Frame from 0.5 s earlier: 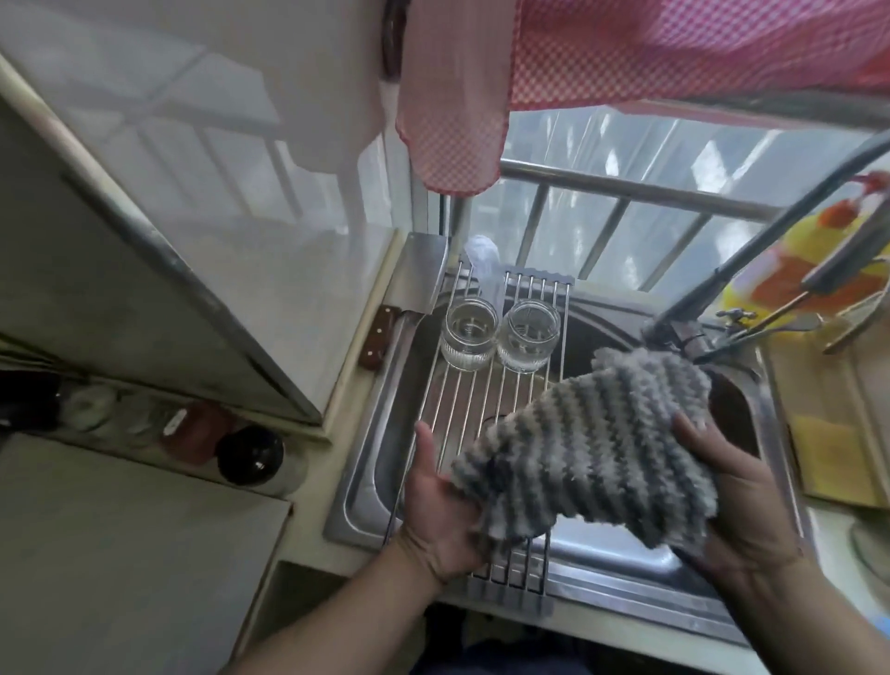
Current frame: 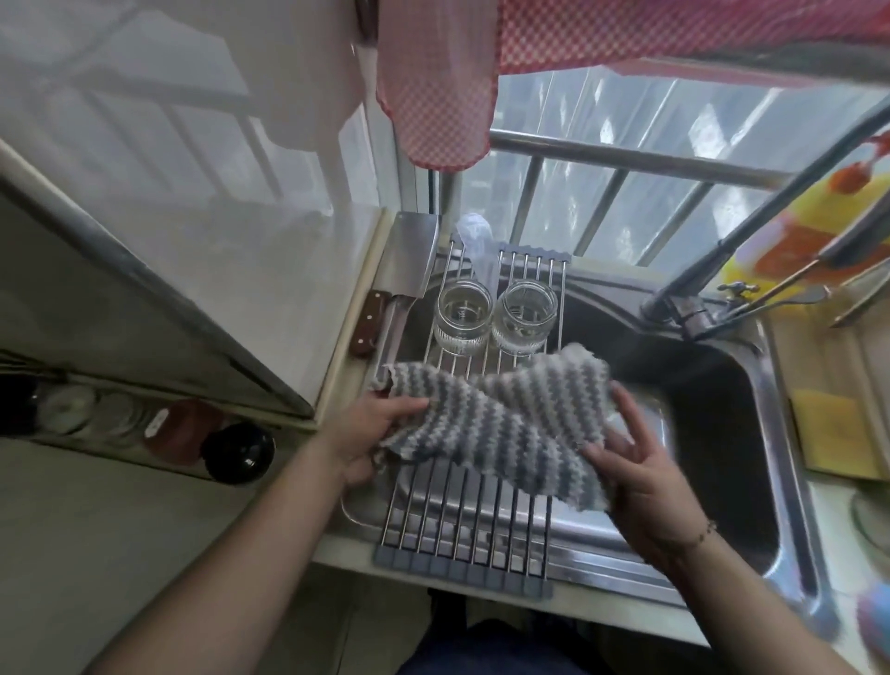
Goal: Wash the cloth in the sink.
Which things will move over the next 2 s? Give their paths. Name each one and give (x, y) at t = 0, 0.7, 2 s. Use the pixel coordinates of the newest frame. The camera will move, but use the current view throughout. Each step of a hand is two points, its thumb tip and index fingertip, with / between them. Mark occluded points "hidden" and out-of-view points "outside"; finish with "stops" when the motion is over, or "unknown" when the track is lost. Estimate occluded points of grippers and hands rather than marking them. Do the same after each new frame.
grey and white striped cloth: (498, 425) (462, 512) (475, 460)
left hand: (433, 408)/(438, 398) (405, 447)/(398, 403) (384, 490)/(380, 498)
right hand: (579, 460)/(592, 391) (562, 504)/(574, 471) (546, 555)/(568, 561)

